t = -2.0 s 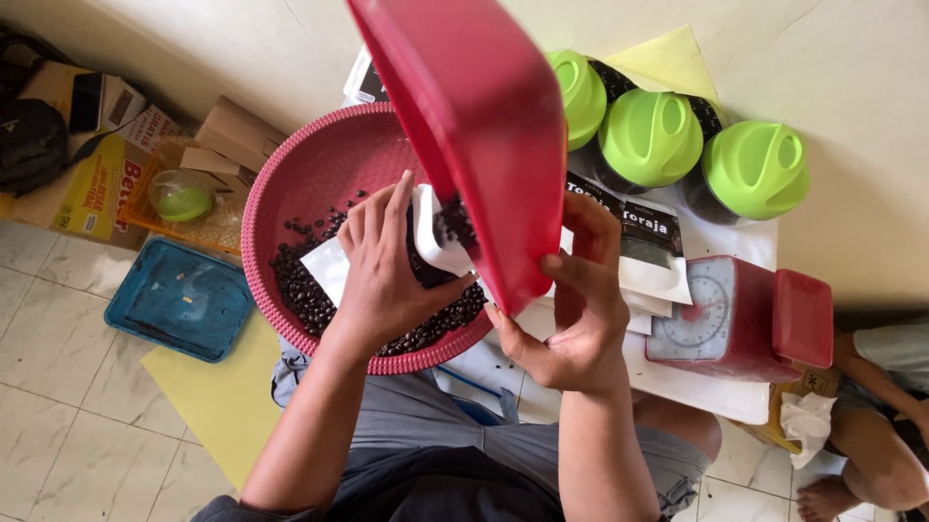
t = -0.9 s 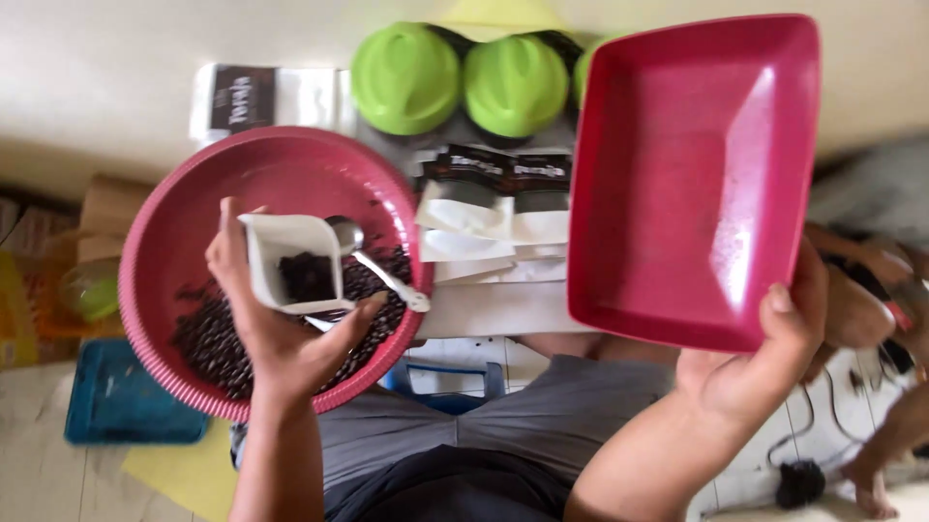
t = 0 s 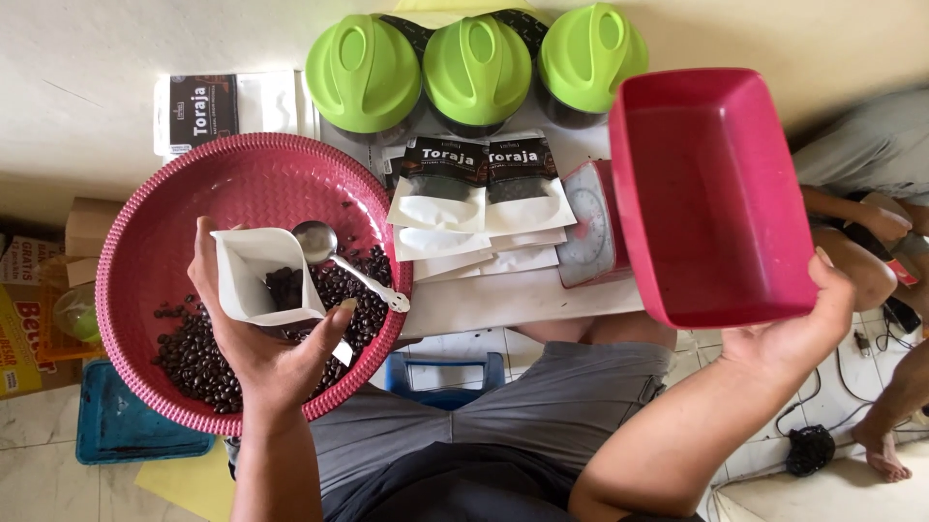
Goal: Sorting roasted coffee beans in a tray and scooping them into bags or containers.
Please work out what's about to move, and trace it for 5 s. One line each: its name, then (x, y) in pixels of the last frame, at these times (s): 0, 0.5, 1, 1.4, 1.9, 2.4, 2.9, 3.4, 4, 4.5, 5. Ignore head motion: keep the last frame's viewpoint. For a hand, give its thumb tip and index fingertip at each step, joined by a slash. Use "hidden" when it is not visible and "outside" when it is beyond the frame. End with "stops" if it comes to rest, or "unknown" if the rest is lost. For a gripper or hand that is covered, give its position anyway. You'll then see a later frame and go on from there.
red rectangular scale pan: (713, 197) (716, 177) stops
black and white Toraja coffee pouch: (269, 277) (272, 284) (322, 289) (395, 287) (427, 313) (432, 324) (432, 322) (439, 314) (448, 312) (442, 315) (423, 314)
left hand: (350, 302)/(211, 222) (351, 308)/(213, 228) (401, 326)/(258, 222) (422, 345)/(302, 221) (432, 320)/(420, 303) (428, 311)/(422, 322) (434, 318)/(419, 327) (417, 310)/(410, 317) (412, 313)/(401, 317) (426, 316)/(427, 325) (368, 311)/(402, 311)
right hand: (822, 268)/(805, 247) (829, 241)/(816, 218) (724, 366)/(741, 344) (431, 343)/(414, 318) (433, 303)/(455, 337) (428, 318)/(432, 319) (431, 316)/(437, 317) (469, 305)/(480, 305) (478, 308)/(486, 299) (500, 292)/(497, 302) (476, 305)/(478, 302)

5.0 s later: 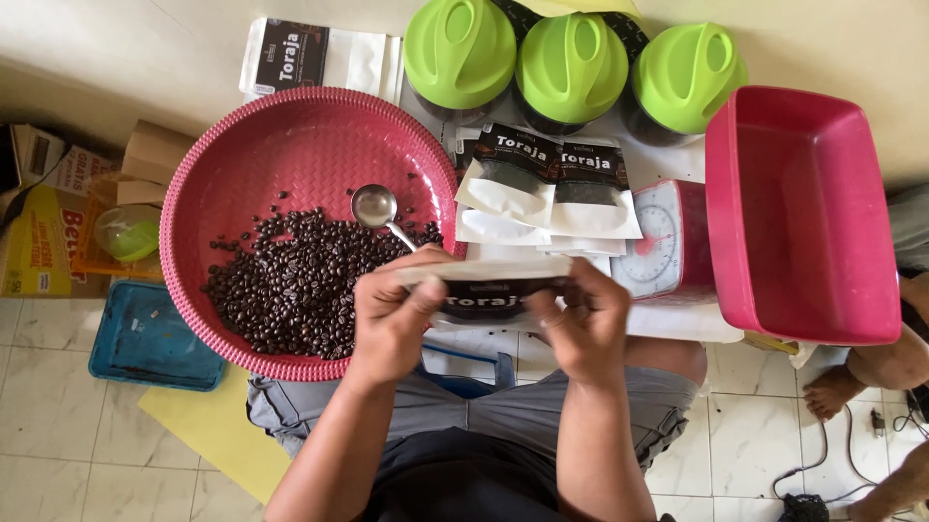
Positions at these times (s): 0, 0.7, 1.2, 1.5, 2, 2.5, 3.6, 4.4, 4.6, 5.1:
black and white Toraja coffee pouch: (486, 293) (429, 251) (587, 213) (588, 186) stops
metal spoon: (401, 233) (401, 233) (401, 233) (401, 233) (392, 248) (391, 228) (361, 280) (367, 255) (345, 261) (351, 238)
left hand: (441, 278)/(469, 285) (425, 260)/(430, 252) (412, 245)/(408, 206) (401, 242)/(401, 208) (279, 248)/(261, 232) (277, 300)/(228, 276) (339, 275)/(296, 240) (308, 268)/(281, 230) (266, 273)/(240, 242) (309, 289)/(279, 261)
right hand: (534, 295)/(534, 292) (478, 315)/(477, 301) (628, 262)/(624, 254) (624, 264)/(642, 255) (450, 310)/(474, 297) (463, 258)/(467, 267) (432, 290)/(418, 292) (434, 268)/(424, 262) (419, 277)/(406, 271) (437, 260)/(424, 251)

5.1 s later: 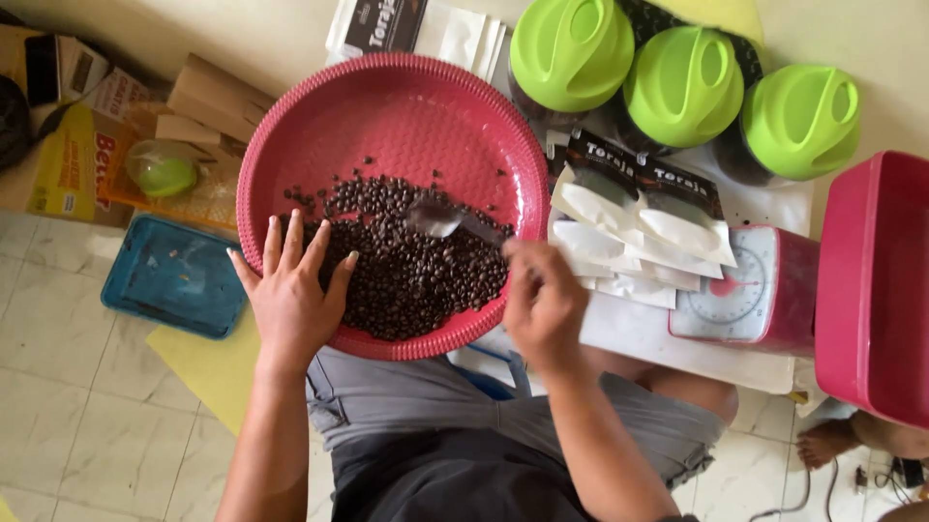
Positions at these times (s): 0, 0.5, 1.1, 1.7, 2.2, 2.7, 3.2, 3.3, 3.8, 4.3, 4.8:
metal spoon: (473, 226) (450, 264) (479, 251) (500, 249) (515, 246) (518, 244) (527, 244) (527, 245) (664, 268) outside outside
left hand: (356, 259)/(329, 225) (357, 257)/(326, 222) (353, 253)/(325, 222) (354, 254)/(326, 223) (354, 254)/(325, 224) (355, 253)/(323, 223) (355, 254)/(324, 223) (354, 253)/(323, 221) (404, 256)/(377, 211) (409, 261)/(390, 216) (404, 269)/(385, 215)
right hand: (518, 258)/(504, 246) (487, 256)/(474, 263) (542, 242)/(525, 248) (563, 243)/(547, 245) (574, 245)/(560, 246) (577, 245)/(563, 246) (583, 248)/(569, 250) (586, 245)/(571, 246) (721, 292)/(695, 284) outside outside

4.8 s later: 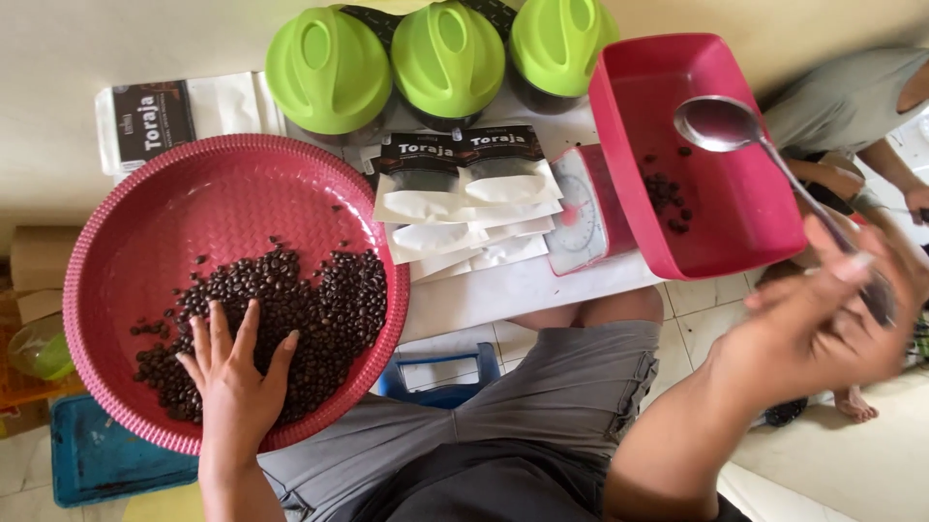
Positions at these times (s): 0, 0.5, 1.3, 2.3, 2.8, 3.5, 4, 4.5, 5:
metal spoon: (784, 174) (375, 252) (325, 333) (354, 295) (356, 294) (362, 288) (363, 284) (368, 284) (498, 258)
left hand: (297, 344)/(256, 304) (262, 355)/(216, 327) (246, 355)/(227, 339) stops
right hand: (857, 258)/(857, 228) (434, 276)/(418, 254) (350, 293)/(345, 311) (401, 253)/(394, 263) (400, 255)/(396, 263) (405, 255)/(400, 262) (410, 253)/(402, 259) (415, 251)/(409, 258) (602, 244)/(606, 237)

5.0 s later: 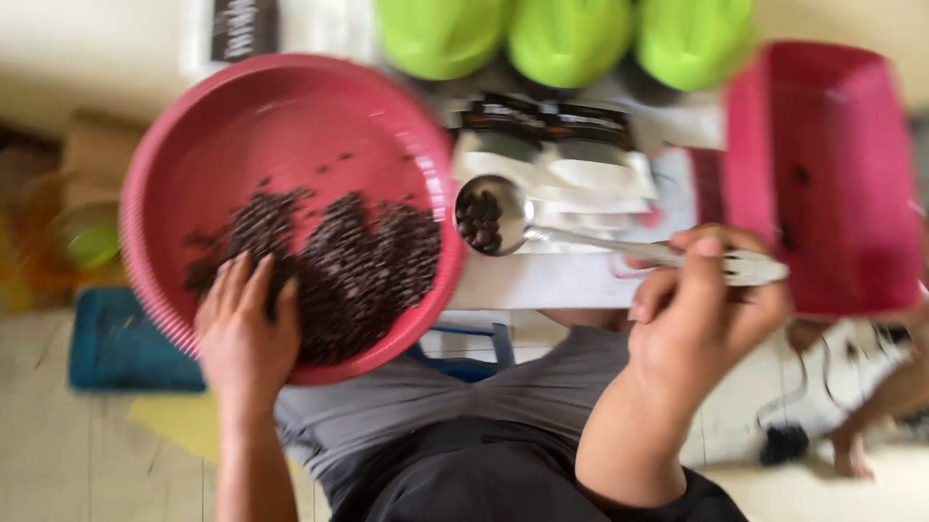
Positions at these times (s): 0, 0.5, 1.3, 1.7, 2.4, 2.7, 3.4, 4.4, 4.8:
metal spoon: (581, 239) outside (529, 214) (443, 217) (400, 252) (412, 250) (430, 241) (446, 232) (451, 229)
right hand: (709, 247)/(712, 241) outside (608, 274)/(596, 260) (470, 234)/(452, 229) (456, 222)/(440, 232) (468, 223)/(450, 233) (489, 215)/(474, 224) (505, 215)/(490, 218) (509, 213)/(495, 215)

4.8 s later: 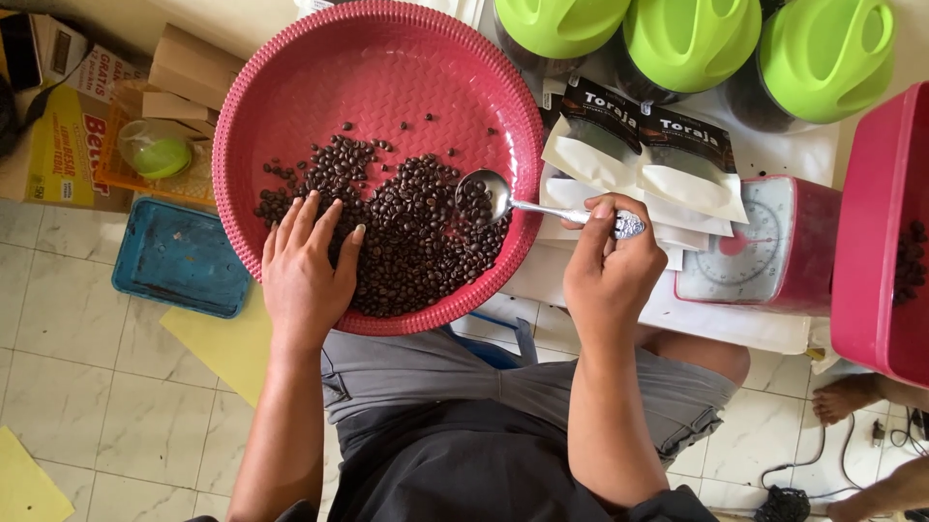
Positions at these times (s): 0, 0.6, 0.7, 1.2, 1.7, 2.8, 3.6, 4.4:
metal spoon: (537, 209) (539, 212) (544, 210) (548, 202) (547, 203) (589, 233) outside (584, 213)
right hand: (603, 205)/(584, 204) (610, 205)/(591, 205) (616, 208)/(597, 204) (614, 208)/(594, 204) (613, 210)/(595, 205) (696, 233)/(665, 236) outside (640, 285)/(637, 254)

